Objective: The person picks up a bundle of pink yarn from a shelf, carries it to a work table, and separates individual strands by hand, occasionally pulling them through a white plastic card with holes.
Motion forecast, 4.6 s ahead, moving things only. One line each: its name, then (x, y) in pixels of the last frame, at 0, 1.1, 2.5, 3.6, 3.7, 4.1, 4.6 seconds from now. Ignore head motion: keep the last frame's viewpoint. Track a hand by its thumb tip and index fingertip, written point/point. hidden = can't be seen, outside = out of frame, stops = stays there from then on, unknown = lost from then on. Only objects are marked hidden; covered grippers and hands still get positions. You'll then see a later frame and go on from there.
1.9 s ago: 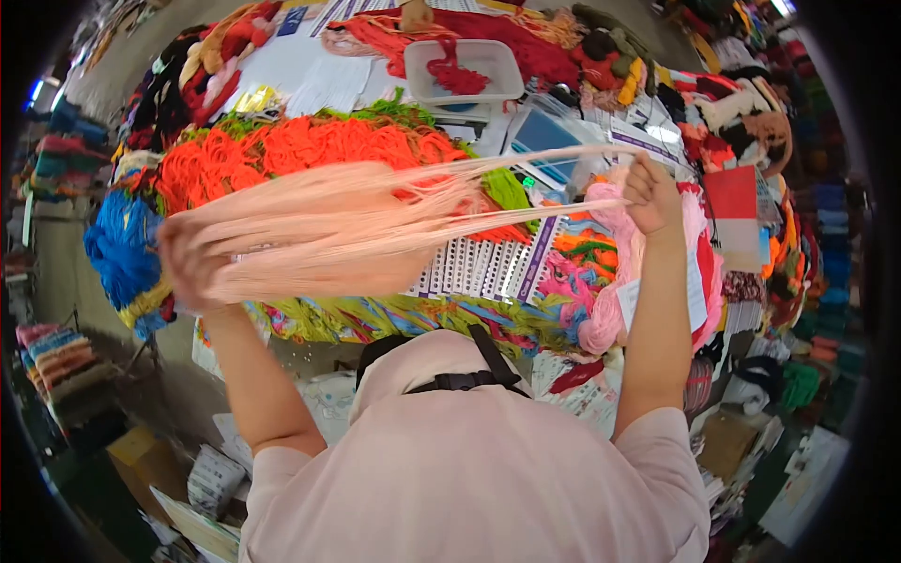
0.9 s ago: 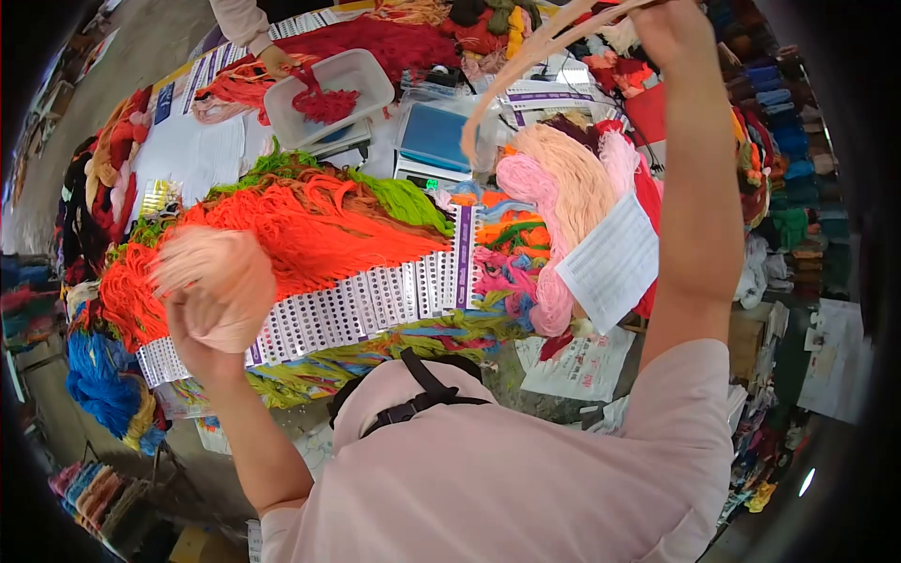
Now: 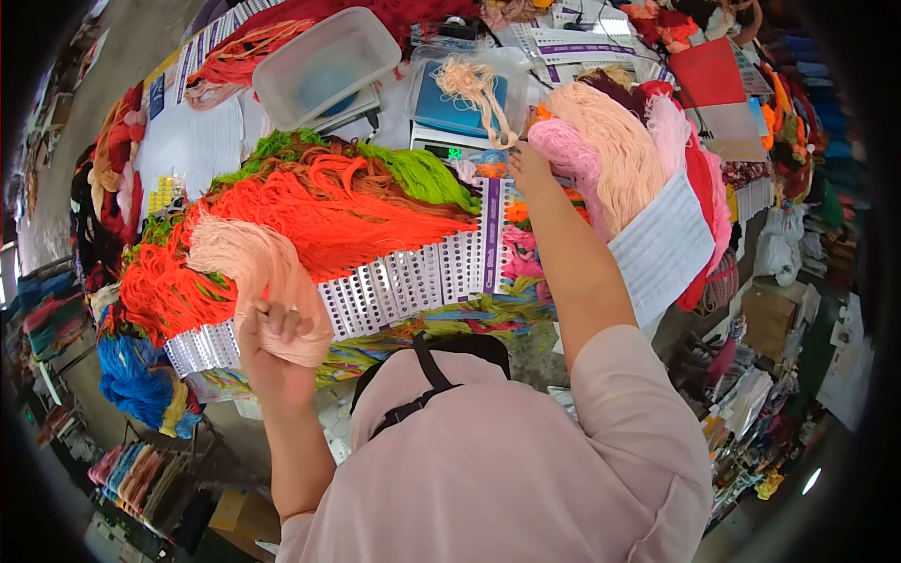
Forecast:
large peach-pink yarn bundle: (270, 270) (266, 326) (246, 431) (249, 407) (253, 396) (251, 386) (257, 370)
small bunch of peach-pink strands: (476, 96) (376, 252) (390, 290) hidden hidden hidden hidden
left hand: (250, 307)/(262, 308) (336, 314)/(368, 296) (263, 416)/(262, 404) (268, 413)/(308, 359) (270, 401)/(302, 344) (301, 399)/(302, 326) (188, 411)/(199, 395)
right hand: (515, 140)/(514, 143) (368, 333)/(365, 331) (341, 312)/(332, 300) (331, 411)/(342, 410) (346, 402)/(361, 400) (337, 398)/(341, 395) (604, 160)/(600, 168)

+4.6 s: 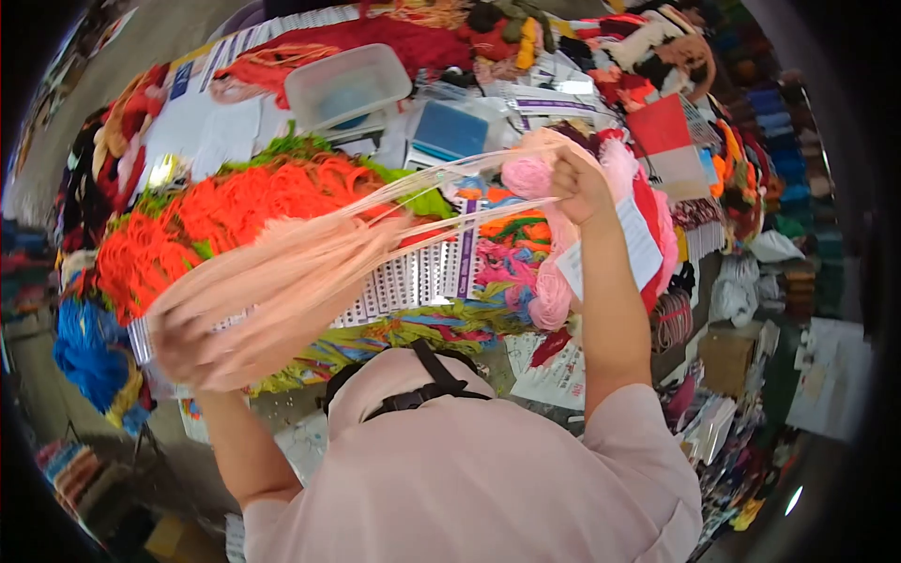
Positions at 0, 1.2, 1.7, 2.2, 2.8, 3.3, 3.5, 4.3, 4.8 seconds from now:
large peach-pink yarn bundle: (260, 298) (293, 217) (315, 192) (317, 190) (272, 225) (242, 286) (235, 298) (207, 307) (204, 312)
small bunch of peach-pink strands: (472, 190) (509, 72) (467, 135) (467, 134) (387, 193) (347, 272) (343, 283) (372, 211) hidden
left hand: (172, 328)/(192, 311) (243, 233)/(250, 228) (293, 217)/(305, 211) (315, 217)/(325, 217) (314, 222)/(354, 201) (281, 281)/(315, 250) (273, 288)/(308, 257) (250, 307)/(275, 283) (219, 298)/(214, 275)
right hand: (564, 154)/(562, 159) (590, 14)/(588, 19) (500, 178)/(495, 184) (491, 169)/(489, 174) (353, 243)/(341, 236) (337, 294)/(334, 296) (331, 303)/(332, 306) (399, 143)/(380, 159) (270, 244)/(283, 253)

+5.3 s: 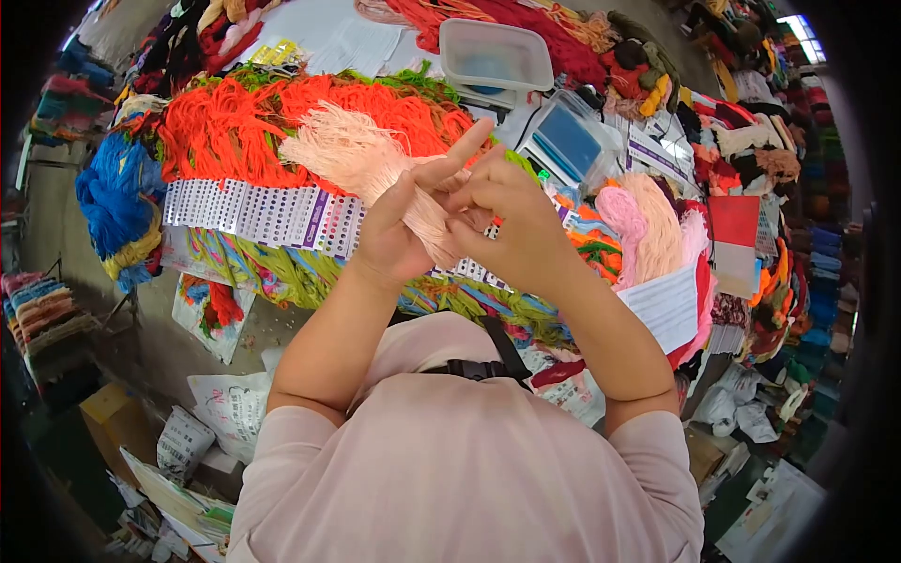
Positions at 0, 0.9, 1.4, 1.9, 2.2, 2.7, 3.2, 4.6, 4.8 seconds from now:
large peach-pink yarn bundle: (380, 169) (387, 157) (379, 187) (240, 191) (260, 126) (440, 135) (471, 131) (433, 161) (417, 171)
small bunch of peach-pink strands: hidden hidden (544, 165) (637, 270) (693, 202) (603, 125) (583, 146) (520, 196) (517, 199)
left hand: (399, 171)/(468, 145) (436, 211)/(477, 146) (270, 186)/(306, 177) (115, 133)/(107, 144) (193, 90)/(210, 62) (405, 150)/(420, 153) (456, 150)/(467, 150) (486, 184)/(519, 179) (476, 192)/(515, 186)
right hand: (467, 223)/(465, 206) (480, 199)/(484, 200) (646, 148)/(642, 151) (737, 273)/(737, 275) (781, 180)/(777, 179) (655, 130)/(656, 130) (592, 199)/(586, 201) (507, 216)/(503, 215) (498, 219)/(490, 212)

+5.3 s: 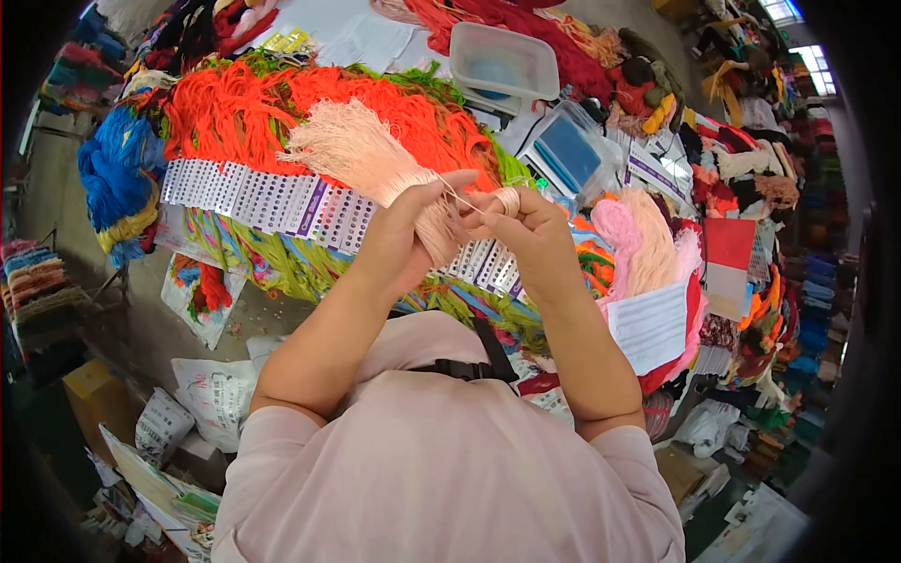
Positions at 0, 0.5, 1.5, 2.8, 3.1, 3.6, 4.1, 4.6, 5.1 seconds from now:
large peach-pink yarn bundle: (380, 166) (350, 166) (361, 164) (308, 185) (216, 196) (338, 134) (403, 134) (495, 141) (481, 150)
small bunch of peach-pink strands: (507, 201) (533, 187) hidden hidden hidden hidden hidden hidden hidden
small bunch of peach-pink strands: hidden hidden hidden (574, 224) (629, 293) (701, 178) (580, 151) stops
left hand: (434, 180)/(472, 172) (378, 168)/(414, 150) (406, 161)/(466, 146) (137, 141)/(148, 120) (106, 135)/(101, 150) (285, 90)/(303, 88) (391, 147)/(402, 147) (498, 156)/(507, 160) (486, 161)/(499, 169)
right hand: (485, 219)/(485, 221) (612, 131)/(592, 134) (451, 231)/(454, 219) (682, 227)/(681, 228) (727, 296)/(727, 303) (809, 168)/(804, 166) (604, 181)/(601, 184) (586, 213)/(582, 214) (585, 204)/(583, 205)

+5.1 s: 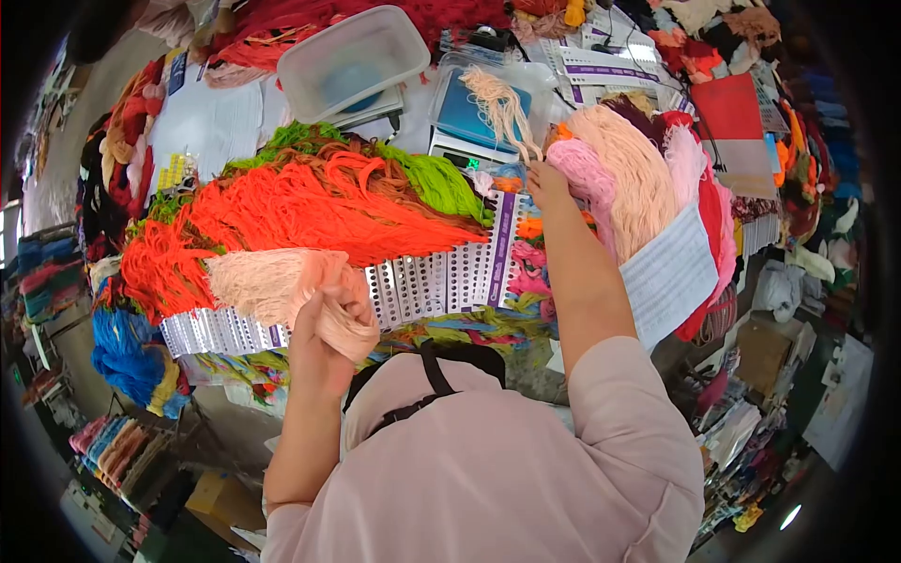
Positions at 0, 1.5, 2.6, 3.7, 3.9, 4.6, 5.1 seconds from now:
large peach-pink yarn bundle: (303, 284) (226, 427) (205, 433) (219, 426) (221, 414) (219, 419) (211, 415)
small bunch of peach-pink strands: (498, 107) (308, 390) (372, 317) hidden hidden hidden hidden
small bunch of peach-pink strands: hidden hidden hidden hidden hidden (267, 397) (461, 252)
left hand: (315, 292)/(335, 287) (257, 428)/(285, 406) (210, 417)/(202, 423) (226, 456)/(242, 390) (267, 440)/(252, 381) (261, 459)/(245, 369) (119, 465)/(125, 479)
right hand: (532, 162)/(532, 162) (284, 426)/(289, 426) (293, 278)/(288, 253) (293, 426)/(290, 420) (290, 420)/(291, 414) (271, 412)/(276, 401) (598, 183)/(610, 197)

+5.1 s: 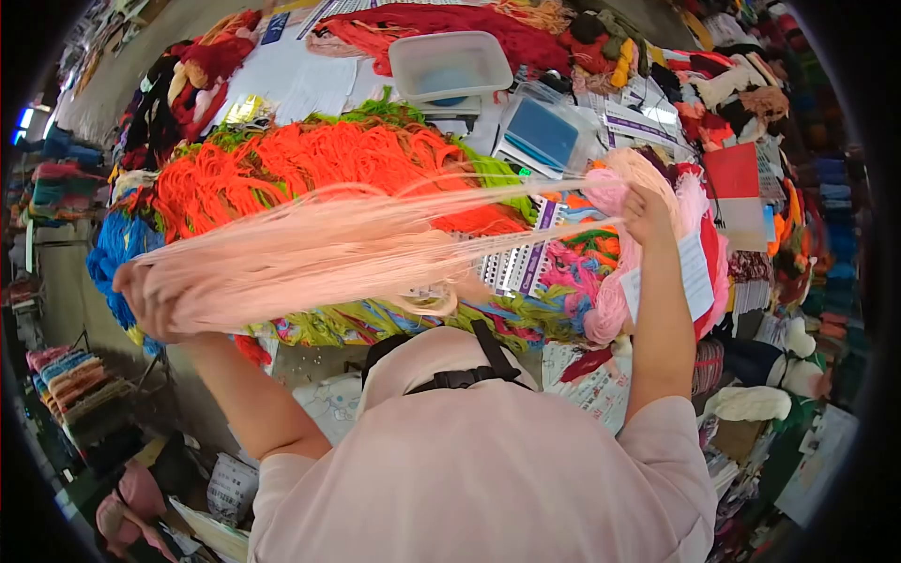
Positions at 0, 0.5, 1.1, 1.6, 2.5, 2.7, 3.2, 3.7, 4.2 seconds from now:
large peach-pink yarn bundle: (282, 265) (216, 256) (360, 203) (408, 170) (425, 167) (398, 175) (341, 231) (314, 262) (285, 268)
small bunch of peach-pink strands: (528, 214) (633, 252) (664, 91) (557, 137) (555, 137) (557, 126) (439, 213) (418, 238) (495, 173)
left hand: (120, 286)/(119, 301) (97, 257)/(99, 269) (292, 167)/(299, 191) (403, 162)/(412, 181) (438, 167)/(443, 177) (421, 169)/(447, 159) (394, 220)/(433, 185) (382, 259)/(411, 217) (317, 253)/(343, 237)
right hand: (633, 180)/(641, 190) (743, 238)/(745, 247) (777, 39)/(770, 37) (571, 185)/(567, 184) (568, 183)/(566, 184) (571, 157)/(567, 160) (418, 240)/(420, 241) (411, 264)/(406, 260) (555, 64)/(524, 66)

